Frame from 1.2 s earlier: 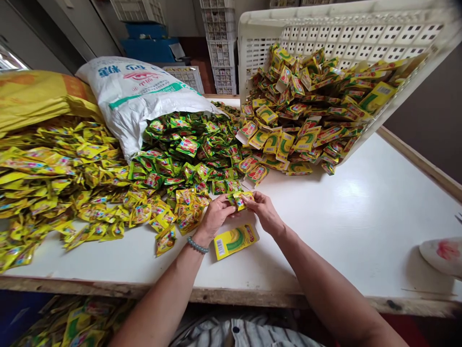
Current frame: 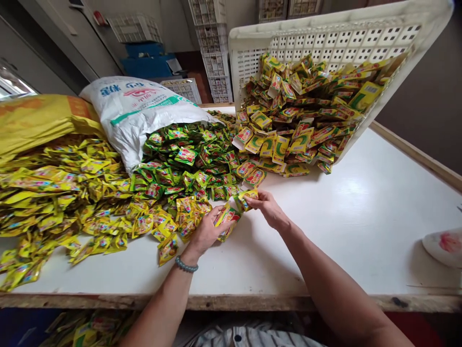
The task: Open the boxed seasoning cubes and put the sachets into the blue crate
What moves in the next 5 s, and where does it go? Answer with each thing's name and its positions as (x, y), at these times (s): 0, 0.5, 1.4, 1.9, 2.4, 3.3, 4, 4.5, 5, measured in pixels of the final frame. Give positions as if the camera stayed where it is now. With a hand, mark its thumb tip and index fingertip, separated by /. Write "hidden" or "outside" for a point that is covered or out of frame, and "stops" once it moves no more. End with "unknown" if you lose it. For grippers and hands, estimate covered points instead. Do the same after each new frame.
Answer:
yellow-green seasoning box: (227, 223) (231, 226) (227, 226) (223, 228) (218, 216) (223, 228) (217, 229) hidden hidden
left hand: (234, 220)/(232, 209) (238, 229)/(237, 217) (236, 219)/(234, 208) (234, 217)/(229, 207) (224, 208)/(216, 196) (225, 212)/(217, 206) (224, 209)/(219, 205) unknown
right hand: (244, 196)/(246, 198) (240, 203)/(247, 204) (235, 203)/(240, 206) (228, 206)/(229, 215) (228, 206)/(229, 207) (228, 209)/(227, 212) (224, 214)/(218, 215) (266, 136)/(270, 138) (247, 185)/(252, 175)

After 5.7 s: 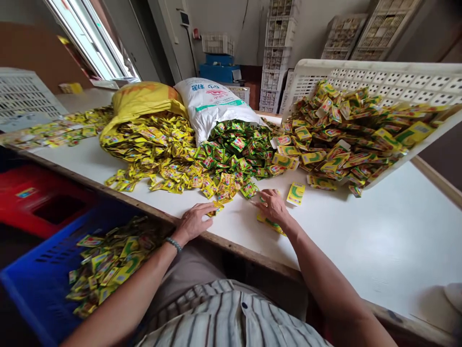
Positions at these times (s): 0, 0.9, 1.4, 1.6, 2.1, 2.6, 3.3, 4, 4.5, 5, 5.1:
yellow-green seasoning box: (271, 223) (275, 223) (275, 223) (275, 223) (275, 223) (275, 223) (259, 199) (258, 202) (255, 200) (256, 193) (256, 196)
yellow sachet: hidden (266, 189) (274, 186) (273, 190) (270, 187) (272, 187) (293, 181) (273, 189) hidden hidden hidden
green sachet: (249, 190) (249, 190) (249, 190) (253, 188) (257, 183) (260, 187) (283, 180) hidden hidden hidden hidden
left hand: (211, 217)/(219, 209) (231, 194)/(223, 189) (237, 183)/(234, 176) (248, 190)/(245, 186) (263, 185)/(261, 185) (266, 193)/(261, 188) (263, 194)/(261, 190) (265, 199)/(264, 193) (265, 191)/(263, 188) (261, 185)/(257, 177) (263, 189)/(260, 179)
right hand: (254, 203)/(255, 193) (263, 189)/(265, 193) (274, 186)/(274, 188) (272, 188)/(273, 190) (272, 185)/(274, 184) (269, 186)/(268, 188) (290, 178)/(289, 177) (267, 191)/(273, 196) (266, 186)/(261, 196) (267, 185)/(264, 184) (266, 185)/(262, 187)

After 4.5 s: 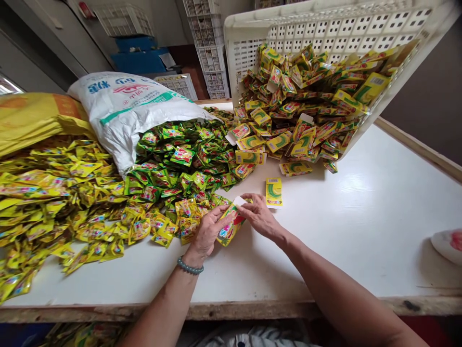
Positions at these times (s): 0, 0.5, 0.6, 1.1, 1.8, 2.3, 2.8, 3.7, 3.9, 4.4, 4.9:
yellow-green seasoning box: (230, 225) (227, 217) (228, 221) (228, 226) (227, 230) (226, 230) (223, 231) (223, 232) (225, 234) (235, 275) (235, 275)
yellow-green seasoning box: (241, 215) (241, 215) (241, 215) (241, 215) (241, 215) (241, 215) (241, 215) (241, 215) (241, 215) (231, 219) (206, 204)
left hand: (236, 215)/(234, 206) (230, 208)/(222, 195) (234, 212)/(227, 196) (234, 216)/(225, 204) (231, 213)/(221, 205) (229, 213)/(221, 205) (229, 211)/(221, 205) (228, 210)/(220, 204) (234, 218)/(228, 210) (224, 211)/(219, 212) (211, 201)/(212, 197)
right hand: (237, 204)/(236, 216) (236, 206)/(233, 201) (235, 208)/(232, 208) (235, 212)/(235, 201) (235, 211)/(234, 216) (237, 213)/(231, 216) (231, 215)/(226, 212) (229, 217)/(226, 215) (235, 206)/(234, 219) (234, 226)/(230, 207) (221, 214)/(228, 195)

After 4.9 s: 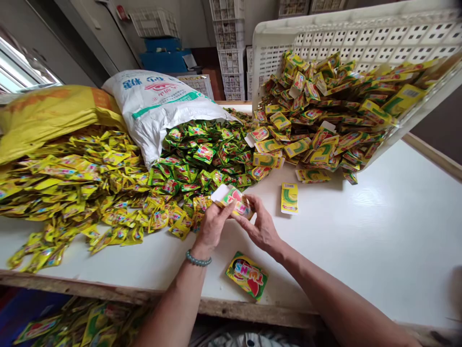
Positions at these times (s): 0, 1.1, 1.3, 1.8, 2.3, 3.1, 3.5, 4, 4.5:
yellow-green seasoning box: (236, 202) (175, 203) (193, 203) (229, 225) (228, 224) (226, 228) (229, 230) (234, 225) (232, 230)
yellow sachet: hidden hidden (217, 210) (248, 209) (242, 206) hidden hidden hidden hidden
left hand: (231, 200)/(230, 196) (172, 191)/(176, 192) (189, 190)/(190, 190) (238, 219)/(237, 209) (236, 213)/(232, 208) (238, 216)/(233, 210) (239, 219)/(235, 212) (243, 218)/(238, 209) (244, 219)/(240, 210)
right hand: (239, 213)/(246, 195) (205, 226)/(210, 219) (218, 224)/(224, 221) (247, 207)/(250, 208) (253, 202)/(253, 199) (248, 215)/(244, 205) (248, 216)/(242, 213) (248, 212)/(248, 205) (247, 219)/(238, 202)

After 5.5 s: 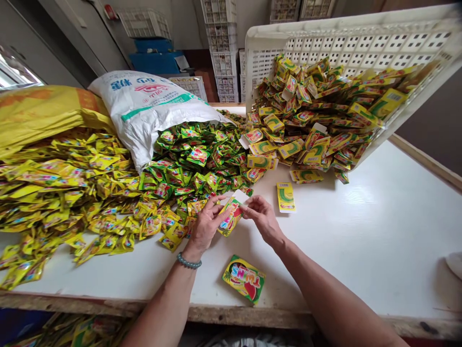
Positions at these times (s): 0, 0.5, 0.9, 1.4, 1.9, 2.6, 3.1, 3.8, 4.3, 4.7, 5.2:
yellow-green seasoning box: (230, 217) (226, 224) (227, 223) (226, 223) (228, 227) (231, 240) (242, 262) stops
yellow-green seasoning box: (286, 197) (286, 197) (286, 197) (286, 197) (286, 197) (286, 197) (248, 199) (205, 201) (227, 219) (228, 221) (223, 220)
yellow sachet: hidden hidden hidden hidden hidden hidden hidden (232, 200) (251, 197) (247, 197) (235, 200)
left hand: (233, 210)/(227, 197) (231, 209)/(224, 202) (231, 211)/(225, 203) (230, 208)/(225, 203) (232, 211)/(229, 206) (240, 226)/(239, 217) (224, 208)/(218, 195) (207, 201)/(199, 194) (231, 216)/(226, 209) (235, 216)/(232, 205) (232, 211)/(228, 204)
right hand: (241, 207)/(243, 202) (234, 211)/(232, 214) (239, 212)/(234, 212) (238, 211)/(231, 210) (240, 216)/(232, 206) (250, 199)/(246, 197) (248, 203)/(248, 203) (230, 200)/(234, 197) (251, 198)/(254, 198) (242, 201)/(248, 199) (239, 195)/(239, 202)

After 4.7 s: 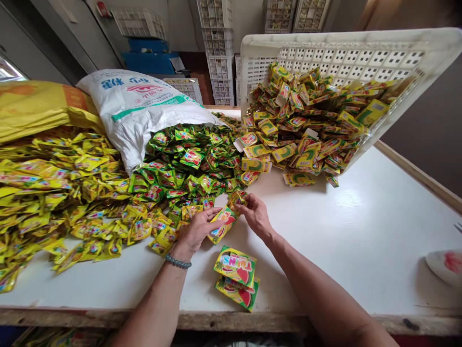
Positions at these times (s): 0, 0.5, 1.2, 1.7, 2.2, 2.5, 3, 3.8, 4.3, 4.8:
yellow-green seasoning box: (221, 225) (215, 224) (214, 224) (217, 224) (216, 227) (217, 222) (214, 217) (216, 228) (211, 226) (217, 229)
yellow sachet: (240, 200) (229, 204) hidden hidden hidden hidden hidden hidden hidden hidden
yellow-green sachet: hidden hidden (241, 198) (232, 204) (230, 206) hidden hidden hidden hidden hidden
left hand: (228, 219)/(225, 209) (225, 214)/(222, 207) (223, 215)/(218, 207) (225, 215)/(221, 207) (225, 217)/(221, 207) (225, 215)/(222, 206) (219, 206)/(210, 194) (220, 211)/(214, 204) (219, 211)/(212, 206) (220, 209)/(214, 202)
right hand: (235, 204)/(241, 203) (232, 199)/(233, 205) (243, 196)/(246, 192) (236, 199)/(245, 205) (228, 208)/(235, 214) (228, 205)/(228, 216) (227, 207)/(224, 205) (223, 212)/(221, 213) (225, 215)/(217, 214) (234, 199)/(228, 191)

